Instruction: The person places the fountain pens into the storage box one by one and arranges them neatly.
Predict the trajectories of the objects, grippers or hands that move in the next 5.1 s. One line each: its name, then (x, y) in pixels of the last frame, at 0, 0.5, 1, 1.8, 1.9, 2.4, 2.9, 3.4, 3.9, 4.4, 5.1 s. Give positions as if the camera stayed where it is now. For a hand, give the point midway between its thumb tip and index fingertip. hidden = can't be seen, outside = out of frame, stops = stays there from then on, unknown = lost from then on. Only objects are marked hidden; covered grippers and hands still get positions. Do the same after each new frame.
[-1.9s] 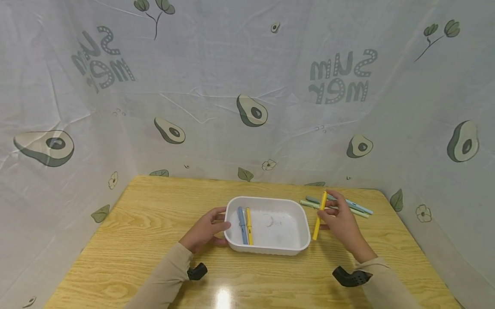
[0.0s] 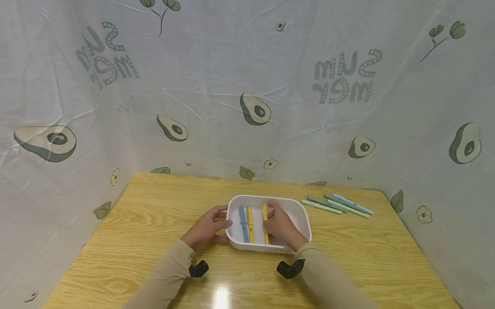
yellow fountain pen: (266, 224) (262, 226) (264, 226) (256, 225) stops
right hand: (269, 213) (266, 217) (267, 218) (260, 217) (259, 217) (260, 216) (278, 204) (328, 203) (325, 206) stops

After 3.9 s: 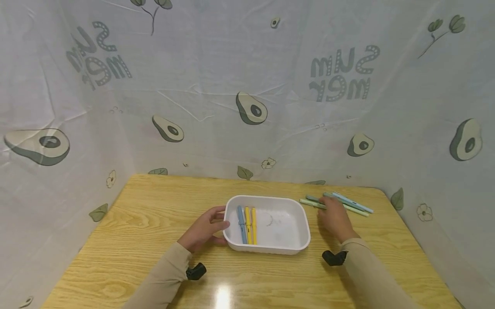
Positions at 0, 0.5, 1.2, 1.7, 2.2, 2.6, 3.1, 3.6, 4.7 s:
light green fountain pen: (320, 206) (319, 206) (321, 209) (326, 221) (326, 225) (324, 226) (325, 230) (326, 233) (322, 230)
right hand: (324, 205) (321, 207) (324, 209) (330, 219) (328, 214) (327, 217) (327, 220) (328, 224) (324, 216)

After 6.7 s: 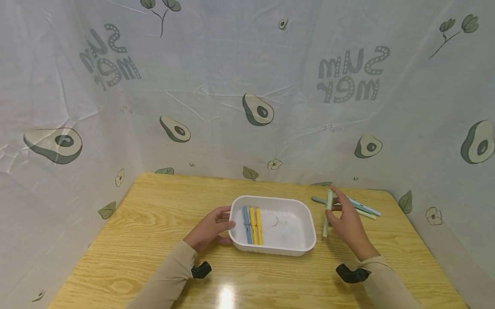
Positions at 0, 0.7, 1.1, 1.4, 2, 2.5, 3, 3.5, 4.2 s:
light green fountain pen: (328, 213) (329, 215) (330, 212) (329, 209) (318, 203) (299, 204) (279, 212) (268, 222) (267, 227)
right hand: (333, 197) (335, 198) (337, 197) (336, 195) (324, 188) (305, 189) (284, 196) (274, 208) (271, 217)

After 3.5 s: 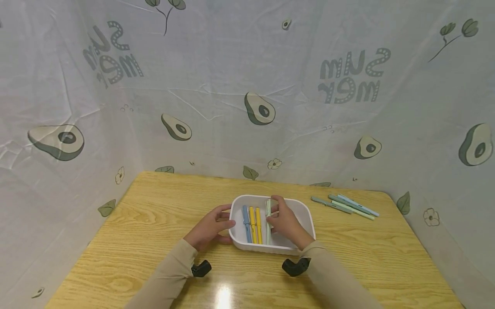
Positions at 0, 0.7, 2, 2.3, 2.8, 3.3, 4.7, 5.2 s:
gray-green fountain pen: (331, 205) (331, 205) (331, 205) (331, 205) (331, 205) (331, 205) (329, 210) (330, 224)
right hand: (273, 207) (271, 216) (288, 206) (322, 200) (344, 207) (348, 209) (336, 213) (335, 225)

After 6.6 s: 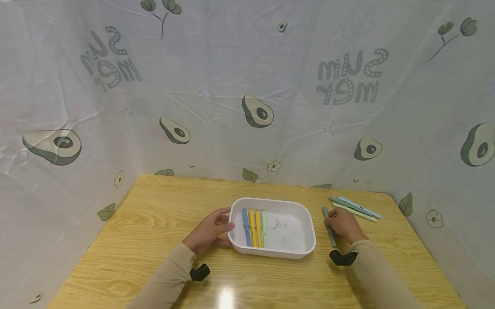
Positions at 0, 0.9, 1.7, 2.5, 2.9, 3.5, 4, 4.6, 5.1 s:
gray-green fountain pen: (329, 227) (331, 235) (333, 235) (328, 220) stops
right hand: (332, 219) (332, 228) (334, 221) (330, 202) (333, 201) (338, 200) stops

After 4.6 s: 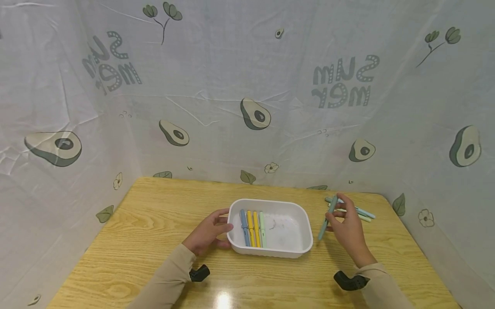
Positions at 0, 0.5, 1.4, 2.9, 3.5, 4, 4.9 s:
gray-green fountain pen: (327, 218) (326, 218) (296, 217) (271, 230) stops
right hand: (337, 202) (335, 202) (304, 201) (275, 221) (274, 222) (311, 200) (353, 214)

